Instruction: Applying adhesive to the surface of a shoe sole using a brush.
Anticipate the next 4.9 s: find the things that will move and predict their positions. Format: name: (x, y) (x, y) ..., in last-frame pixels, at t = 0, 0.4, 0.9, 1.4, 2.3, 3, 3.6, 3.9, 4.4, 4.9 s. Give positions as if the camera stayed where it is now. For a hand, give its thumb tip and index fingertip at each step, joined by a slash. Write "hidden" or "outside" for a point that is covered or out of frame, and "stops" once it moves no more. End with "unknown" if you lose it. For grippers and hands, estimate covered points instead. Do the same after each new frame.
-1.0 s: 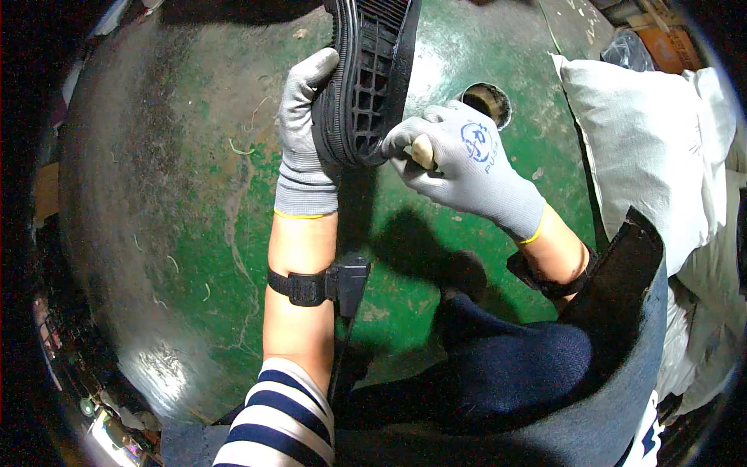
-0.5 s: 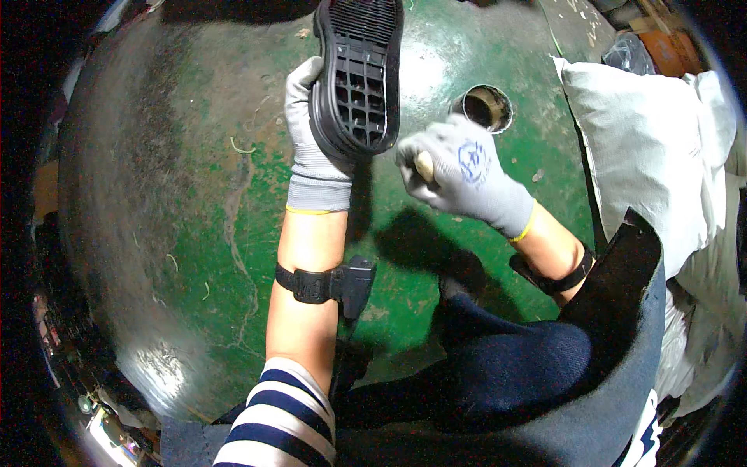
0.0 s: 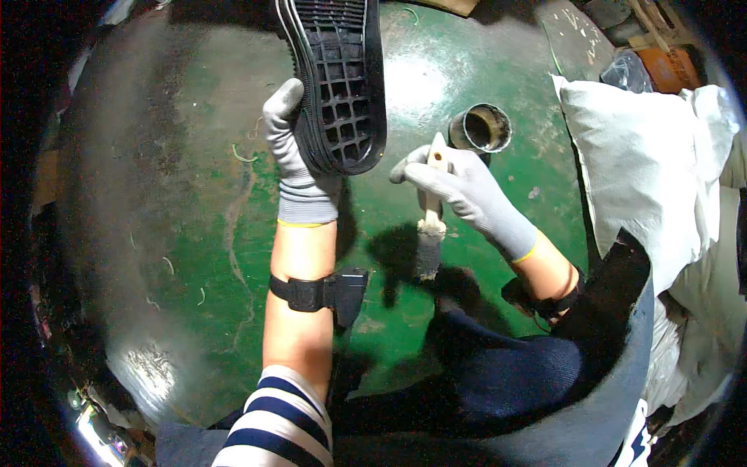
black rubber shoe sole: (338, 64) (378, 70) (397, 74) (361, 72) (371, 77) (339, 76) (348, 87) (359, 82) (396, 80) (398, 88)
wooden-handled glue brush: (433, 208) (423, 202) (418, 203) (426, 189) (415, 205) (490, 147) (489, 29) (488, 42) (444, 75) (460, 63)
left hand: (275, 86)/(320, 63) (331, 96)/(346, 42) (377, 108)/(370, 44) (300, 94)/(341, 59) (328, 105)/(350, 53) (282, 86)/(352, 58) (315, 87)/(361, 67) (320, 90)/(360, 72) (359, 96)/(373, 74) (373, 104)/(390, 85)
right hand: (408, 171)/(404, 180) (391, 166)/(401, 172) (389, 163)/(404, 165) (394, 165)/(407, 164) (389, 167)/(399, 171) (510, 91)/(493, 102) (509, 30)/(498, 20) (500, 29)/(492, 27) (414, 85)/(424, 75) (449, 54)/(458, 52)

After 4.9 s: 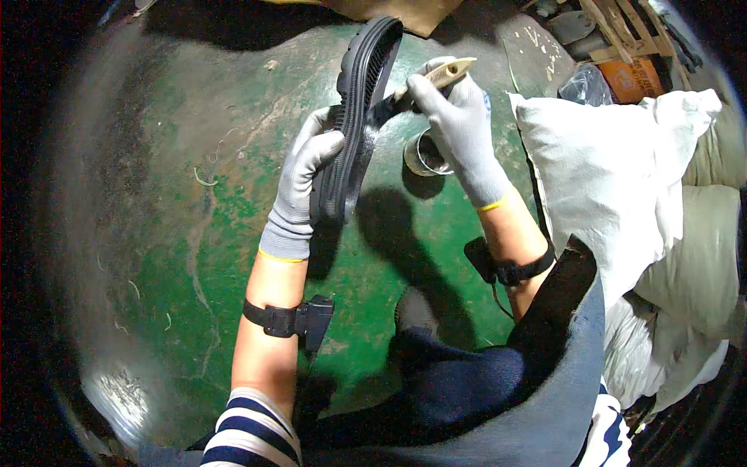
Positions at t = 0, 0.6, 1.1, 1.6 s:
wooden-handled glue brush: (418, 91) (469, 135) (443, 153) (440, 162)
right hand: (407, 83)/(416, 80) (468, 131)/(472, 125) (443, 153)/(448, 145) (446, 157)/(450, 152)

